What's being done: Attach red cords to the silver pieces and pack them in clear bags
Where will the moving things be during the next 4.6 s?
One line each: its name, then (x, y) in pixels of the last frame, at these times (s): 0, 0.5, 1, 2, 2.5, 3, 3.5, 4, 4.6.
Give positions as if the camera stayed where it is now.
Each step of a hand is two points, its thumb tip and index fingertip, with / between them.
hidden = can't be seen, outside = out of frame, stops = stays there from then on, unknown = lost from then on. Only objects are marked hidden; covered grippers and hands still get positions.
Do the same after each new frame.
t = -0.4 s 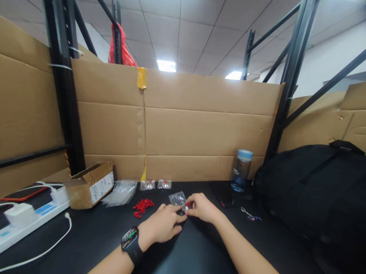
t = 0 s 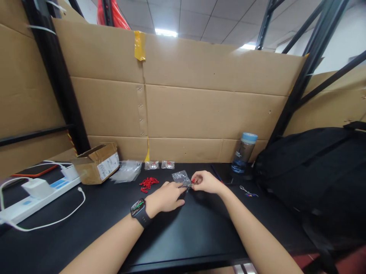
silver piece with red cord: (193, 183) (192, 186) (185, 186) (180, 181) (181, 180) (183, 180) stops
left hand: (184, 202)/(189, 191) (184, 203)/(188, 193) (183, 203)/(190, 194) (178, 199)/(183, 190) (175, 202)/(186, 198) (175, 184)/(181, 176) (175, 177)/(178, 170) (183, 183)/(184, 182) (179, 179)/(180, 177)
right hand: (194, 189)/(192, 184) (193, 193)/(193, 187) (189, 190)/(187, 185) (183, 183)/(184, 183) (185, 179)/(185, 174) (191, 186)/(189, 178) (190, 179)/(190, 179) (191, 186)/(186, 182) (186, 180)/(184, 177)

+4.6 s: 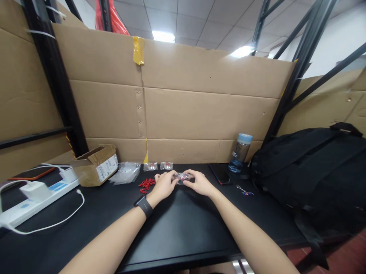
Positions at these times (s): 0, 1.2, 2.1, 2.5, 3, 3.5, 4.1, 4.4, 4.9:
clear plastic bag: (182, 178) (180, 165) stops
silver piece with red cord: (182, 178) (180, 166) stops
round silver piece: hidden (200, 180) (185, 169) (179, 172) (179, 175) (182, 179) (183, 183) (182, 189) (182, 188)
short red cord: hidden hidden (177, 172) (176, 174) (178, 175) (181, 179) (185, 181) (184, 185) (184, 186)
left hand: (178, 179)/(178, 178) (164, 177)/(164, 179) (178, 172)/(179, 173) (178, 173)/(179, 175) (177, 175)/(178, 178) (179, 179)/(181, 181) (177, 189)/(184, 181) (184, 192)/(186, 189) (152, 185)/(156, 181)
right hand: (185, 180)/(183, 177) (202, 185)/(199, 176) (186, 177)/(185, 164) (178, 181)/(180, 168) (181, 173)/(179, 176) (184, 180)/(183, 182) (187, 183)/(187, 184) (186, 185)/(185, 186) (201, 186)/(196, 177)

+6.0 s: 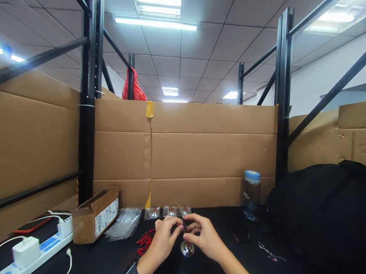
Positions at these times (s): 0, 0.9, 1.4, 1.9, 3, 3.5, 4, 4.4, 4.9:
round silver piece: (185, 228) (183, 227) (182, 227) (181, 224) (185, 231) (187, 243) (198, 233) stops
short red cord: (182, 227) (182, 226) (182, 225) (180, 223) (184, 232) (188, 234) (200, 228) stops
clear plastic bag: hidden hidden hidden hidden hidden hidden hidden (130, 220) (177, 222)
left hand: (182, 226)/(183, 229) (180, 228)/(183, 231) (181, 228)/(183, 232) (180, 222)/(182, 227) (181, 223)/(184, 222) (184, 243)/(185, 235) unknown
right hand: (183, 238)/(183, 219) (181, 237)/(187, 228) (181, 243)/(186, 227) (183, 233)/(181, 222) (190, 234)/(189, 236) (191, 233)/(191, 235) (202, 228)/(202, 230) (201, 229)/(200, 227) (201, 231)/(199, 226)

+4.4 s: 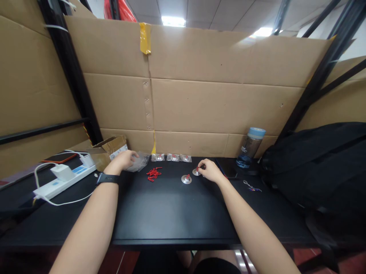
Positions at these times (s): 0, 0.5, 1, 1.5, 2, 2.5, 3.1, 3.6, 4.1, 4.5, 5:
round silver piece: (186, 179) (186, 179) (185, 178) (178, 176) (179, 167) (180, 163) (183, 166) (183, 170) (185, 166) (197, 162) (200, 173)
round silver piece: (196, 172) (197, 172) (196, 173) (196, 172) (193, 174) (193, 162) (185, 167) (184, 170) (186, 166) (198, 162) (200, 174)
clear plastic bag: (141, 160) (180, 164) (185, 164) (183, 163) (185, 164) (186, 162) (183, 163) (183, 164) (183, 163) (186, 165) (187, 168)
left hand: (132, 163)/(137, 157) (172, 168)/(178, 169) (188, 178)/(187, 182) (177, 175)/(178, 179) (177, 167)/(182, 167) (180, 164)/(179, 165) (183, 166)/(180, 164) (183, 167)/(181, 165) (184, 169)/(183, 166) (186, 173)/(187, 166) (188, 184)/(193, 180)
right hand: (199, 170)/(198, 169) (199, 171)/(198, 168) (196, 172)/(196, 172) (198, 171)/(196, 173) (196, 172)/(193, 174) (193, 161)/(193, 161) (185, 168)/(183, 161) (184, 168)/(183, 162) (185, 169)/(184, 162) (193, 168)/(192, 158) (200, 176)/(198, 172)

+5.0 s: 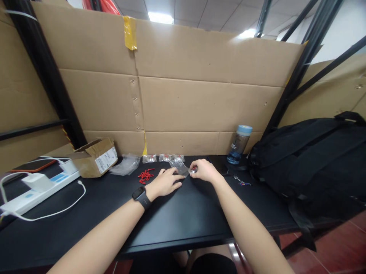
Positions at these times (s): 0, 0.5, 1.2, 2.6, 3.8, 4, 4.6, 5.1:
round silver piece: (193, 172) (186, 175) (181, 176) (178, 170) (179, 167) (179, 167) (194, 161) (189, 158)
round silver piece: (193, 172) (187, 175) (182, 176) (179, 170) (179, 167) (179, 167) (194, 161) (189, 158)
clear plastic bag: (180, 167) (175, 170) (174, 171) (178, 168) (176, 173) (179, 168) (193, 161) (189, 157)
left hand: (182, 184)/(186, 179) (176, 189)/(183, 184) (172, 187)/(182, 186) (172, 171)/(172, 172) (178, 180)/(178, 174) (176, 168)/(175, 171) (178, 178)/(178, 180) (153, 164)/(154, 165)
right hand: (193, 175)/(191, 171) (184, 181)/(183, 176) (183, 181)/(180, 175) (184, 174)/(183, 174) (182, 171)/(177, 170) (181, 167)/(179, 166) (198, 161)/(198, 159) (197, 170)/(195, 163)

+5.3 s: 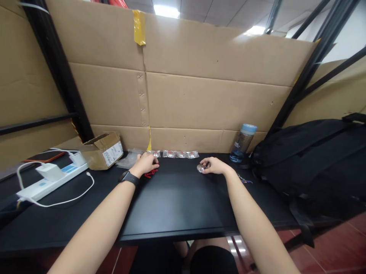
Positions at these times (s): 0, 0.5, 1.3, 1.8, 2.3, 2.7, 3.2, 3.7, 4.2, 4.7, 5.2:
round silver piece: (201, 168) (201, 167) (181, 161) (180, 161) (181, 164) (182, 165) (184, 168) (185, 172) (189, 168) stops
short red cord: hidden (171, 160) (179, 160) (180, 160) (182, 163) (183, 163) (185, 165) (186, 169) (191, 165) stops
left hand: (157, 165)/(157, 165) (172, 161)/(172, 161) (180, 161)/(180, 163) (179, 160)/(180, 161) (180, 162)/(180, 165) (180, 164)/(181, 164) (184, 172)/(185, 167) (185, 176)/(188, 172) (151, 161)/(156, 162) (150, 165)/(153, 166) (156, 167)/(155, 168)
right hand: (204, 174)/(201, 165) (202, 170)/(200, 160) (180, 168)/(182, 155) (182, 163)/(182, 162) (184, 165)/(182, 166) (185, 166)/(184, 166) (185, 167)/(186, 168) (187, 168)/(188, 169) (195, 162)/(193, 159) (201, 173)/(197, 165) (202, 173)/(199, 166)

